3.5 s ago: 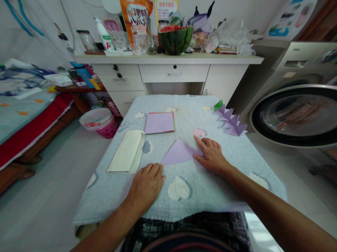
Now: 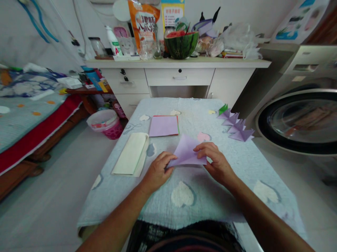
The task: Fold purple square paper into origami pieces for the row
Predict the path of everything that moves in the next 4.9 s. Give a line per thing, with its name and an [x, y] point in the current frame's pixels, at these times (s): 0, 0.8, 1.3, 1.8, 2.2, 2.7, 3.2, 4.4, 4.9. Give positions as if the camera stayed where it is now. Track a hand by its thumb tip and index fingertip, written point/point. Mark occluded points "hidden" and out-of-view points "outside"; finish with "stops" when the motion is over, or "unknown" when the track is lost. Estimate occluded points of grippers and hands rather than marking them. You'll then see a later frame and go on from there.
purple origami paper sheet: [187, 153] [188, 161] [189, 159] [189, 159] [189, 159] [188, 156] stops
left hand: [170, 167]/[178, 158] [173, 177]/[178, 175] [178, 158]/[177, 156] [177, 158]/[177, 156] [178, 158]/[179, 148] [179, 155]/[176, 154] [179, 154]/[175, 155] [178, 152]/[175, 154] [177, 151]/[175, 153]
right hand: [205, 160]/[198, 160] [206, 172]/[201, 174] [203, 161]/[200, 149] [202, 160]/[199, 151] [202, 155]/[202, 154] [203, 150]/[202, 155] [204, 149]/[203, 155] [207, 148]/[208, 154] [206, 148]/[208, 154]

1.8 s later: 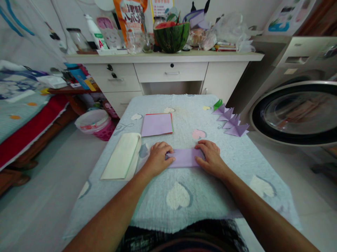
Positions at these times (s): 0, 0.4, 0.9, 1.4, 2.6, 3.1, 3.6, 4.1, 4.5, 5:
left hand: [172, 158]/[172, 156] [173, 157]/[174, 147] [174, 154]/[170, 153] [174, 154]/[170, 155] [172, 152]/[170, 154] [171, 151]/[169, 153] [170, 149]/[168, 153] [169, 149]/[168, 154] [170, 151]/[167, 158] [170, 153]/[167, 157]
right hand: [198, 158]/[195, 149] [197, 153]/[198, 152] [199, 148]/[198, 154] [199, 147]/[199, 153] [202, 145]/[203, 152] [201, 145]/[203, 152] [200, 146]/[202, 152] [200, 145]/[202, 151] [199, 148]/[199, 152] [198, 148]/[199, 152]

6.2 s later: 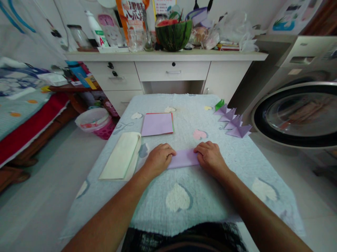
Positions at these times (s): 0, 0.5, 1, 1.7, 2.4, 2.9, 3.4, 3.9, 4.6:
left hand: [171, 155]/[177, 157] [180, 162]/[176, 156] [175, 168]/[175, 156] [168, 169]/[176, 157] [167, 170]/[176, 157] [167, 170]/[177, 157] [173, 172]/[175, 148] [178, 168]/[174, 148] [173, 156]/[177, 148]
right hand: [198, 153]/[194, 154] [188, 160]/[194, 154] [178, 163]/[193, 154] [198, 162]/[203, 149] [202, 155]/[204, 148] [183, 166]/[188, 145] [202, 159]/[200, 143] [193, 154]/[191, 152] [194, 147]/[188, 146]

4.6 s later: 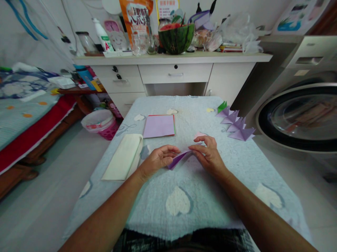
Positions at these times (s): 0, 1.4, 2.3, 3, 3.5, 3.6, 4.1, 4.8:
left hand: [173, 159]/[178, 151] [166, 157]/[175, 155] [168, 157]/[172, 157] [171, 153]/[169, 152] [172, 153]/[171, 153] [172, 153]/[170, 152] [172, 151]/[167, 139] [171, 150]/[167, 153]
right hand: [195, 150]/[189, 149] [202, 154]/[196, 155] [196, 157]/[195, 155] [191, 153]/[195, 148] [193, 154]/[197, 141] [194, 152]/[201, 135] [197, 149]/[197, 150] [197, 147]/[198, 151]

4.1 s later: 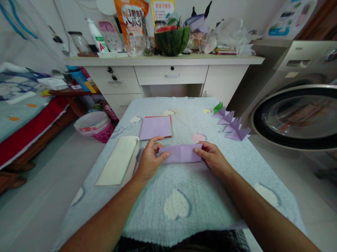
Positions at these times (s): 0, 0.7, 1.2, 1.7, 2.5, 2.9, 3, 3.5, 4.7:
left hand: [170, 153]/[164, 141] [168, 152]/[165, 155] [167, 151]/[164, 154] [166, 151]/[163, 155] [166, 151]/[163, 155] [165, 150]/[163, 153] [165, 150]/[162, 153] [165, 150]/[162, 155] [164, 149]/[163, 151]

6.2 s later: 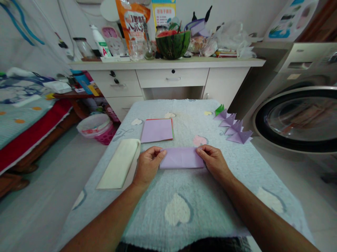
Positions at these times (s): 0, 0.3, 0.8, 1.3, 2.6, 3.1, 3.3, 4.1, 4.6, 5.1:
left hand: [166, 152]/[164, 154] [166, 153]/[164, 154] [166, 154]/[164, 155] [166, 153]/[163, 156] [167, 157]/[166, 160] [167, 157]/[166, 155] [166, 157]/[164, 149] [174, 161]/[172, 160] [175, 169]/[171, 160] [166, 171]/[172, 161]
right hand: [196, 150]/[197, 156] [196, 150]/[198, 155] [197, 150]/[198, 155] [197, 150]/[197, 155] [195, 155]/[197, 149] [195, 154]/[196, 154] [194, 154]/[193, 154] [184, 162]/[190, 156] [179, 165]/[189, 156] [174, 167]/[188, 158]

